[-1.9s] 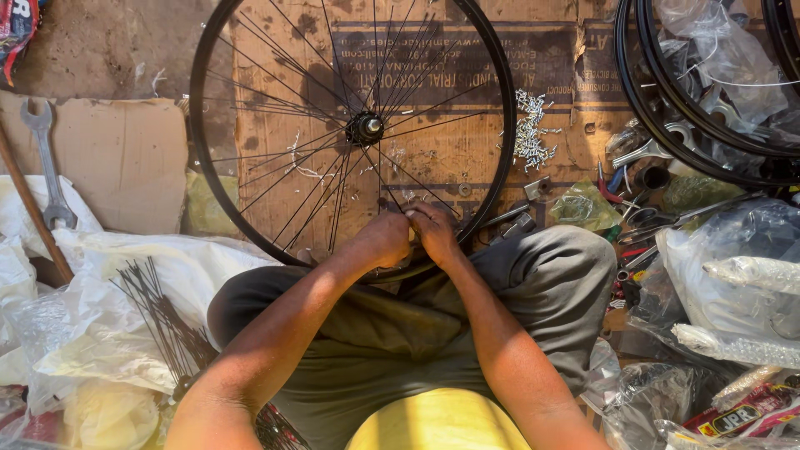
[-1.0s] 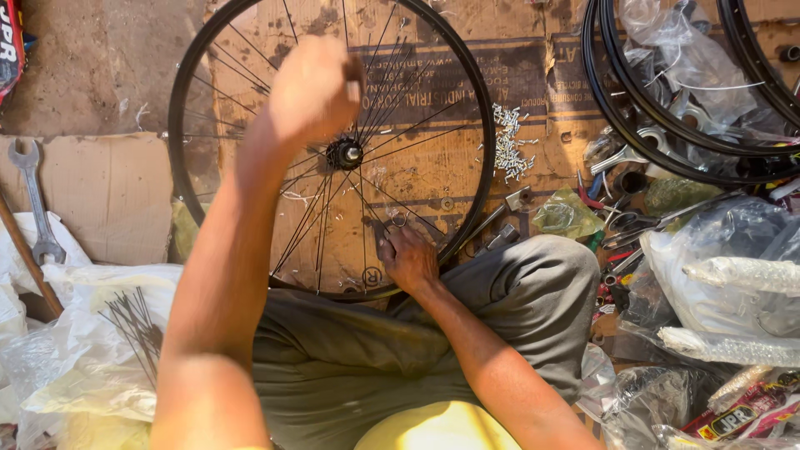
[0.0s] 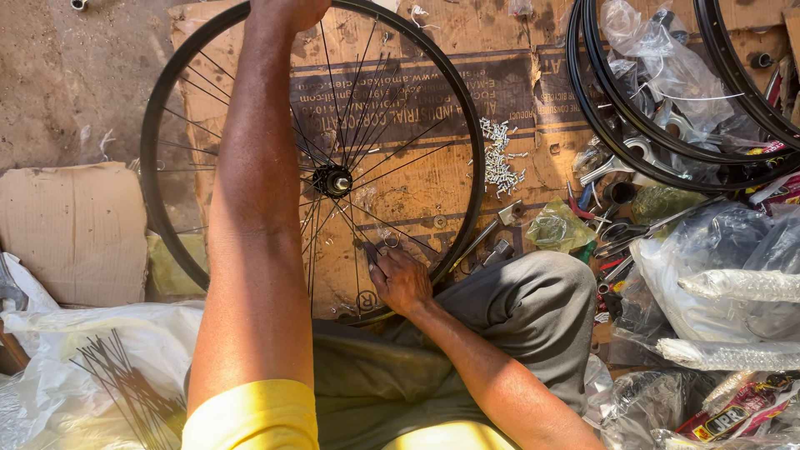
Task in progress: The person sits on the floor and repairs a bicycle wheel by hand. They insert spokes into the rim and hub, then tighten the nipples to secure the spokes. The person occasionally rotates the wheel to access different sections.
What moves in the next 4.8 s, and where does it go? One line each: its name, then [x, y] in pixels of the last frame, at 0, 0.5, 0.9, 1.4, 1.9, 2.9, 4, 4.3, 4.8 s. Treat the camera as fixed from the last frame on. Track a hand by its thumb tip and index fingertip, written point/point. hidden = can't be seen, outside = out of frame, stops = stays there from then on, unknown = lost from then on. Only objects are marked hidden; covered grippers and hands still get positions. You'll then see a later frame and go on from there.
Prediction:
left hand: outside [236, 28]/[230, 25] [199, 19]/[201, 21] [166, 39]/[171, 38] unknown
right hand: [375, 267]/[384, 270] [377, 265]/[385, 268] [379, 267]/[385, 266] [378, 262]/[386, 263] [380, 258]/[386, 257] [384, 253]/[393, 254] stops

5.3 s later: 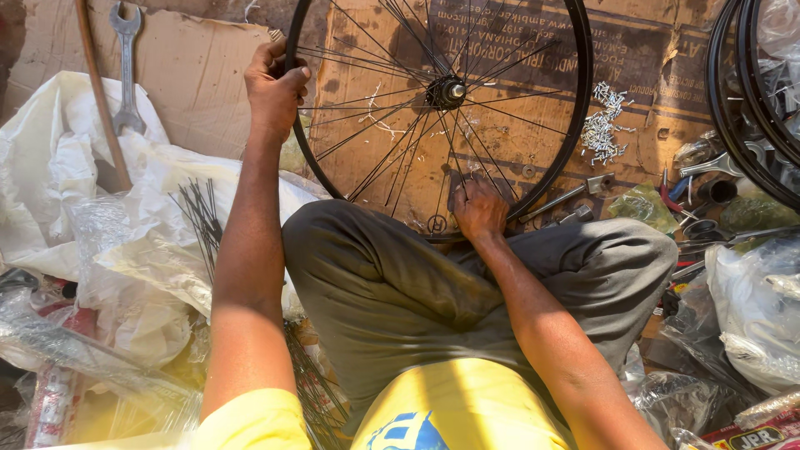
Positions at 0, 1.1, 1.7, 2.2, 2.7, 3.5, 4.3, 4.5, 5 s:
black spoked bicycle wheel: [441, 91] [414, 84] [409, 81] [400, 70] [400, 74] [398, 79] [399, 75] [399, 74] [404, 71]
left hand: [304, 72]/[290, 44] [466, 197]/[460, 193] [466, 165]/[461, 172] [468, 152]/[460, 157] [468, 152]/[458, 154] [470, 157]/[462, 166] [471, 172]/[459, 181] [475, 179]/[470, 186] [478, 172]/[465, 185]
right hand: [459, 189]/[466, 187] [542, 191]/[545, 176] [567, 174]/[557, 173] [530, 187]/[529, 180] [487, 196]/[488, 188] [472, 189]/[483, 189] stops

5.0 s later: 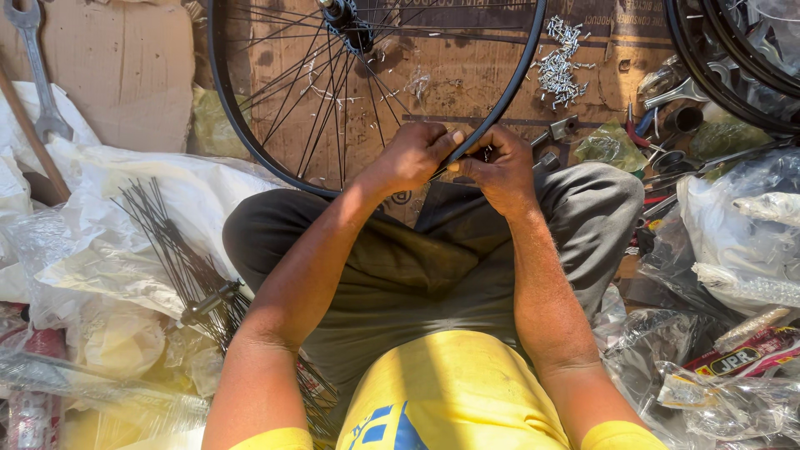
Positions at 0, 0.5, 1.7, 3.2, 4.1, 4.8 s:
black spoked bicycle wheel: [365, 29] [362, 32] [354, 33] [369, 17] [369, 12] [374, 13]
left hand: [458, 135]/[446, 150] [450, 137]/[441, 149] [415, 98]/[410, 94] [449, 162]/[437, 165] outside outside
right hand: [453, 160]/[467, 149] [451, 155]/[463, 146] [450, 169]/[456, 159] [503, 99]/[503, 104] stops

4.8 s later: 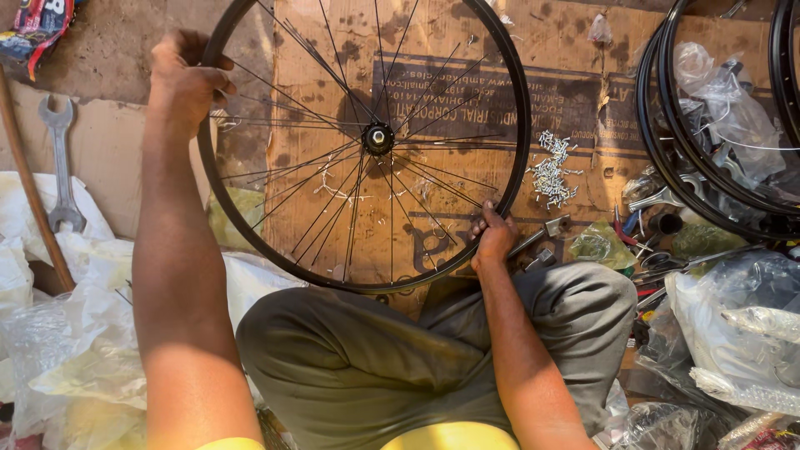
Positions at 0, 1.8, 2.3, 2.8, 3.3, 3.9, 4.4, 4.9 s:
left hand: [221, 77]/[208, 43] [187, 33]/[182, 25] [204, 142]/[182, 120] [213, 147]/[190, 124] [219, 179]/[194, 161] [234, 202]/[219, 193] [226, 236]/[229, 227] [231, 234]/[235, 229]

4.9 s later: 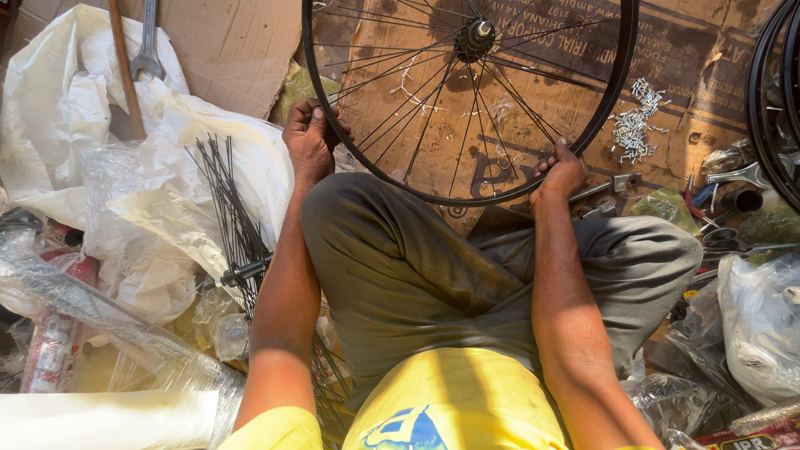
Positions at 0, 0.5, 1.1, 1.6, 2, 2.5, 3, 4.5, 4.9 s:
left hand: [318, 108]/[322, 105] [350, 127]/[327, 94] [346, 115]/[331, 87] [345, 133]/[346, 130] [347, 138]/[349, 132] [349, 137]/[355, 128] [337, 95]/[327, 91] [333, 56]/[316, 25] [309, 28]/[311, 25]

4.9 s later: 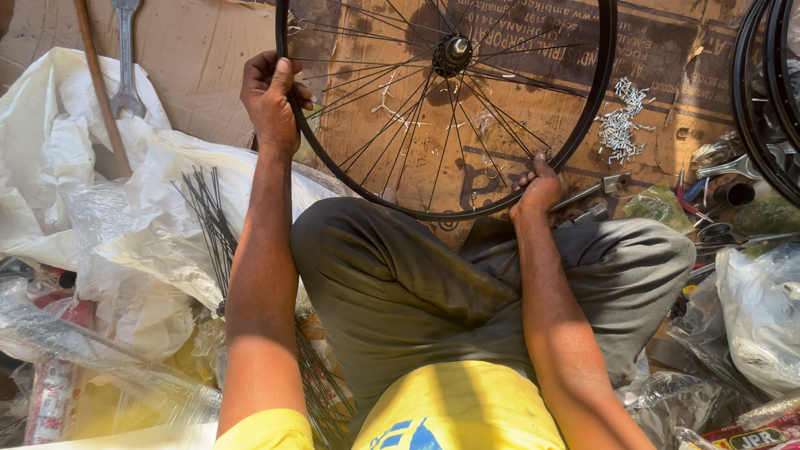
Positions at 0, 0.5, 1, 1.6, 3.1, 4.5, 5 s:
left hand: [278, 60]/[280, 57] [275, 50]/[282, 53] [305, 84]/[291, 67] [301, 28]/outside [489, 204]/[495, 195] [474, 102]/[465, 110] [477, 104]/[465, 114]
right hand: [540, 154]/[540, 161] [539, 154]/[540, 161] [539, 154]/[539, 161] [540, 155]/[541, 160] [557, 157]/[543, 164] [500, 47]/[463, 46] [508, 34]/[468, 26]

